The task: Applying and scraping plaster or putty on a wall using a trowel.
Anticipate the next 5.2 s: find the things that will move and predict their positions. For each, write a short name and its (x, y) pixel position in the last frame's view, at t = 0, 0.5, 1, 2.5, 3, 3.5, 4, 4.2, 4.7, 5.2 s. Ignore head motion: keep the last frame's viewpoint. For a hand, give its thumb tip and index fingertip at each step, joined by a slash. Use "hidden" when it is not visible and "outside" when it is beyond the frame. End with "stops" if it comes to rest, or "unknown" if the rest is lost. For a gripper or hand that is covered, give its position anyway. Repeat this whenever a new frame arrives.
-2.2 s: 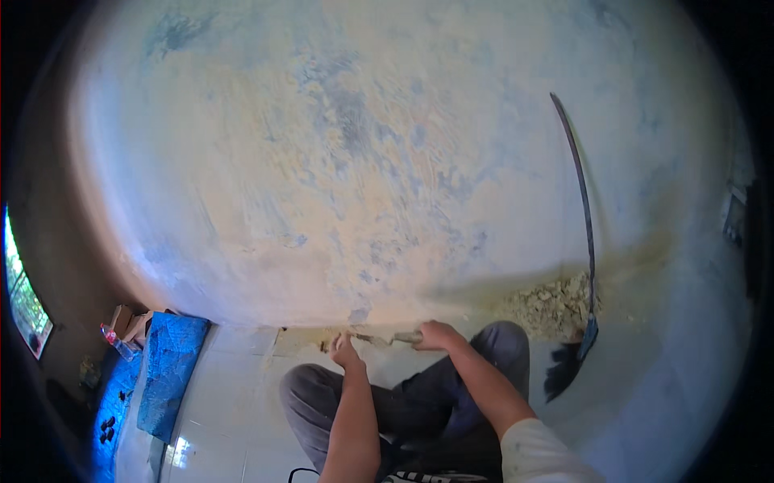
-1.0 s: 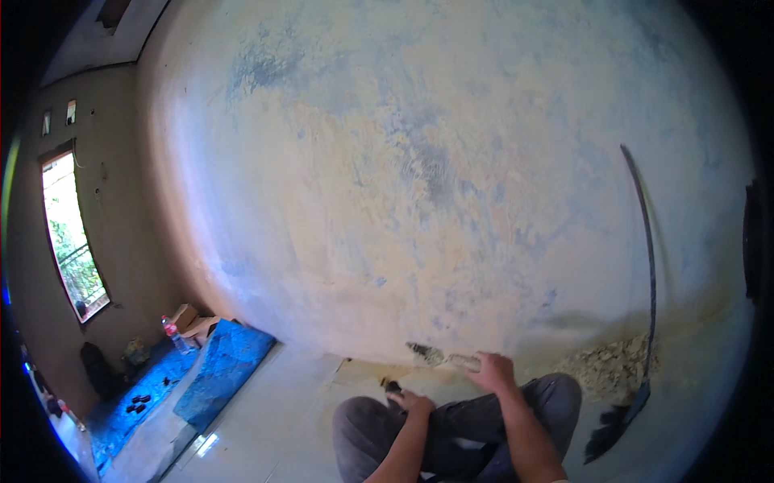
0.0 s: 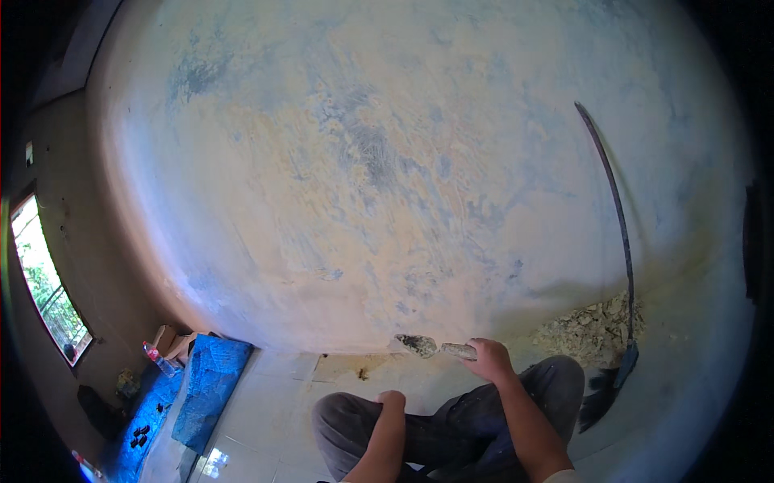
pointed metal trowel with wooden handle: (434, 348) (475, 270) (474, 279) (478, 266) (479, 269) (485, 259) (477, 263) (479, 264) (461, 286) (453, 279)
left hand: (396, 407)/(391, 406) (392, 425)/(388, 425) (441, 404)/(442, 401) (434, 412)/(436, 407) (435, 411)/(436, 408) (434, 412)/(435, 407) (436, 412)/(437, 408) (436, 412)/(436, 408) (438, 408)/(439, 403) (442, 407)/(442, 401)
right hand: (462, 357)/(469, 346) (481, 299)/(479, 301) (471, 298)/(464, 309) (477, 288)/(467, 307) (478, 287)/(473, 306) (482, 286)/(478, 300) (479, 283)/(477, 302) (480, 282)/(475, 302) (463, 306)/(466, 318) (457, 299)/(461, 312)

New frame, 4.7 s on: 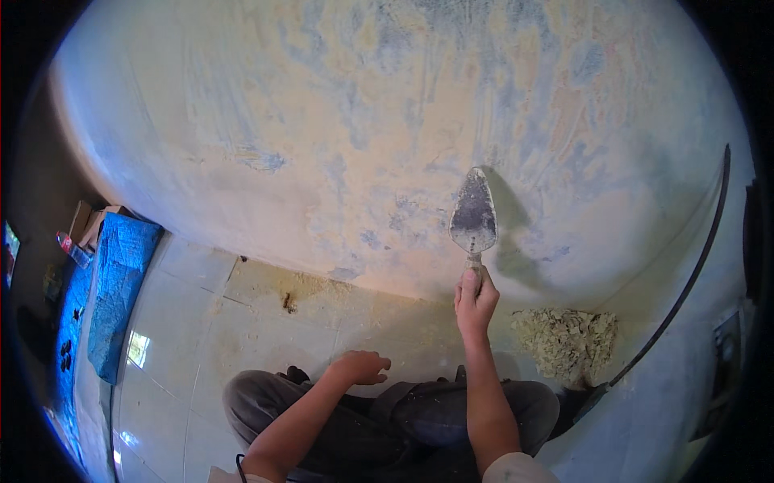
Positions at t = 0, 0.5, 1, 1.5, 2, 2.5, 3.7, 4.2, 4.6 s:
pointed metal trowel with wooden handle: (474, 237) (472, 228) (472, 217) (472, 221) (475, 226) (477, 219) (466, 234) (456, 220) (457, 210)
right hand: (469, 272)/(463, 285) (471, 266)/(465, 282) (470, 263)/(463, 282) (468, 263)/(459, 282) (476, 256)/(472, 278) (479, 259)/(478, 272) (466, 267)/(468, 277) (457, 267)/(457, 280) (458, 259)/(452, 277)

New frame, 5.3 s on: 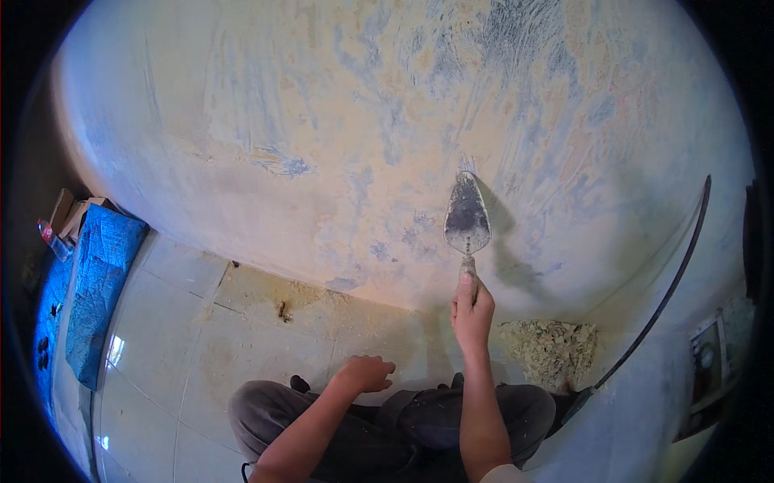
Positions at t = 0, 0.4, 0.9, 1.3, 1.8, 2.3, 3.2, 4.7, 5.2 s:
pointed metal trowel with wooden handle: (467, 239) (474, 248) (472, 246) (467, 256) (462, 252) (459, 294) (408, 300) (400, 295) (390, 301)
left hand: (388, 385)/(388, 372) (388, 385)/(389, 371) (387, 385)/(387, 372) (389, 386)/(388, 373) (391, 387)/(390, 375) (390, 389)/(390, 376) (392, 392)/(389, 382) (386, 387)/(383, 378) (379, 310)/(379, 301)
right hand: (464, 269)/(456, 288) (469, 276)/(457, 293) (471, 275)/(462, 295) (466, 283)/(458, 298) (462, 281)/(464, 289) (451, 318)/(440, 333) (414, 315)/(425, 322) (411, 317)/(422, 327) (394, 333)/(397, 340)

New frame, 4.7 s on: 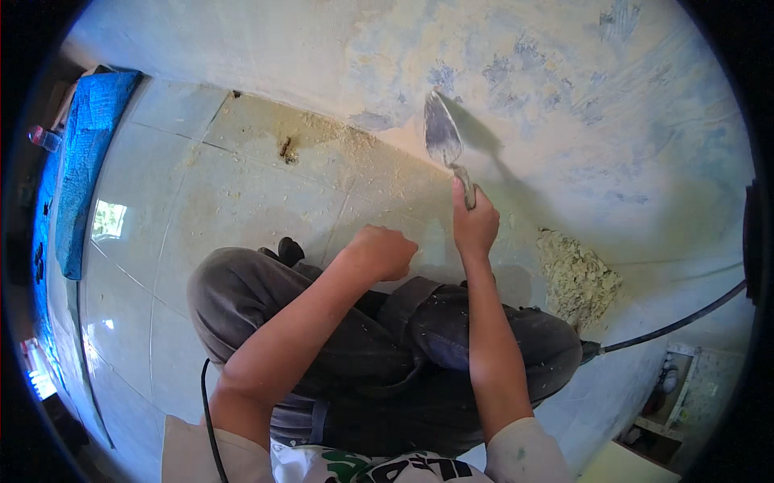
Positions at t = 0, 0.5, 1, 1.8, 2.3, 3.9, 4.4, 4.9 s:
pointed metal trowel with wooden handle: (447, 152) (437, 155) (443, 182) (397, 96) (363, 116) (358, 115) (355, 109) (314, 131)
left hand: (401, 270)/(400, 257) (423, 163)/(422, 152) (389, 149)/(410, 146) (339, 131)/(376, 132) (342, 141)/(376, 129) (348, 149)/(373, 150) (347, 147)/(368, 150) (341, 150)/(365, 152)
right hand: (457, 185)/(463, 201) (432, 201)/(430, 211) (345, 226)/(352, 201) (318, 183)/(336, 178) (314, 189)/(329, 193) (317, 253)/(340, 216) (294, 253)/(279, 211) (289, 212)/(291, 156)

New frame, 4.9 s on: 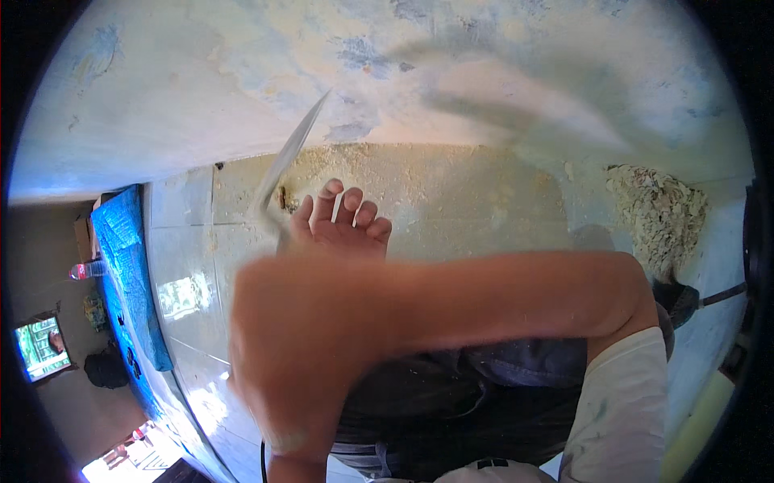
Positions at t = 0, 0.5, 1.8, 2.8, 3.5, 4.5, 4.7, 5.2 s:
pointed metal trowel with wooden handle: (264, 203) (298, 153) (268, 198) (298, 155) (316, 133) (548, 340) (536, 304) (519, 313)
left hand: (308, 203)/(333, 192) (310, 199)/(337, 188) (317, 201)/(342, 194) (315, 206)/(343, 193) (313, 211)/(345, 190) (443, 144)/(435, 104) (446, 149)/(440, 112) (456, 158)/(460, 123)
right hand: (279, 300)/(255, 242) (281, 324)/(280, 290) (252, 308)/(270, 273) (292, 370)/(292, 326) (263, 320)/(273, 271) (517, 351)/(538, 343) (515, 327)/(528, 310) (504, 339)/(514, 318)

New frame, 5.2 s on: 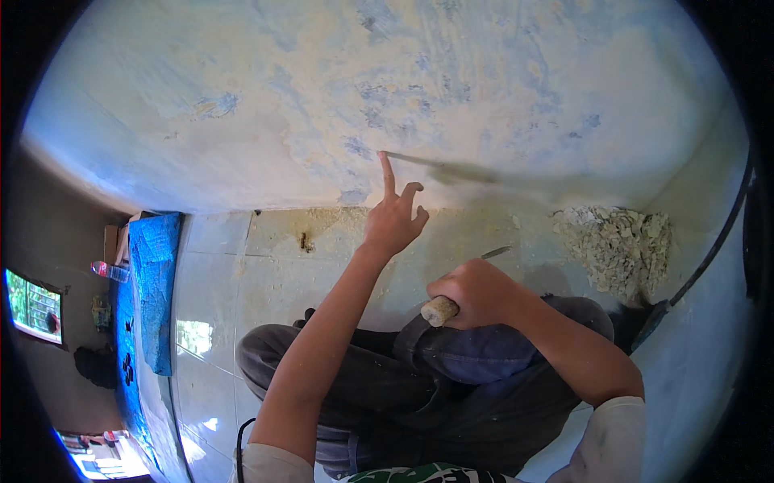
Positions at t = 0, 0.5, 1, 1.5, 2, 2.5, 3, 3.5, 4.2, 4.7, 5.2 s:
pointed metal trowel with wooden handle: (450, 299) (452, 286) (479, 250) (435, 241) (439, 248) (463, 236) (406, 245) (470, 231) (485, 204) stops
left hand: (415, 210)/(417, 188) (403, 220)/(406, 197) (437, 317)/(449, 284) (443, 314)/(446, 266) (447, 320)/(456, 273) (446, 312)/(458, 291) (406, 266)/(432, 259) (466, 261)/(471, 243) (474, 203)/(483, 198) (471, 203)/(478, 195) (470, 206)/(476, 197)
right hand: (441, 320)/(446, 303) (444, 305)/(450, 292) (515, 197)/(503, 206) (513, 217)/(479, 216) (518, 219)/(480, 216) (537, 196)/(509, 208) (432, 239)/(435, 230) (468, 279)/(466, 257) (487, 221)/(492, 206) (485, 222)/(490, 208) (482, 225)/(490, 216)

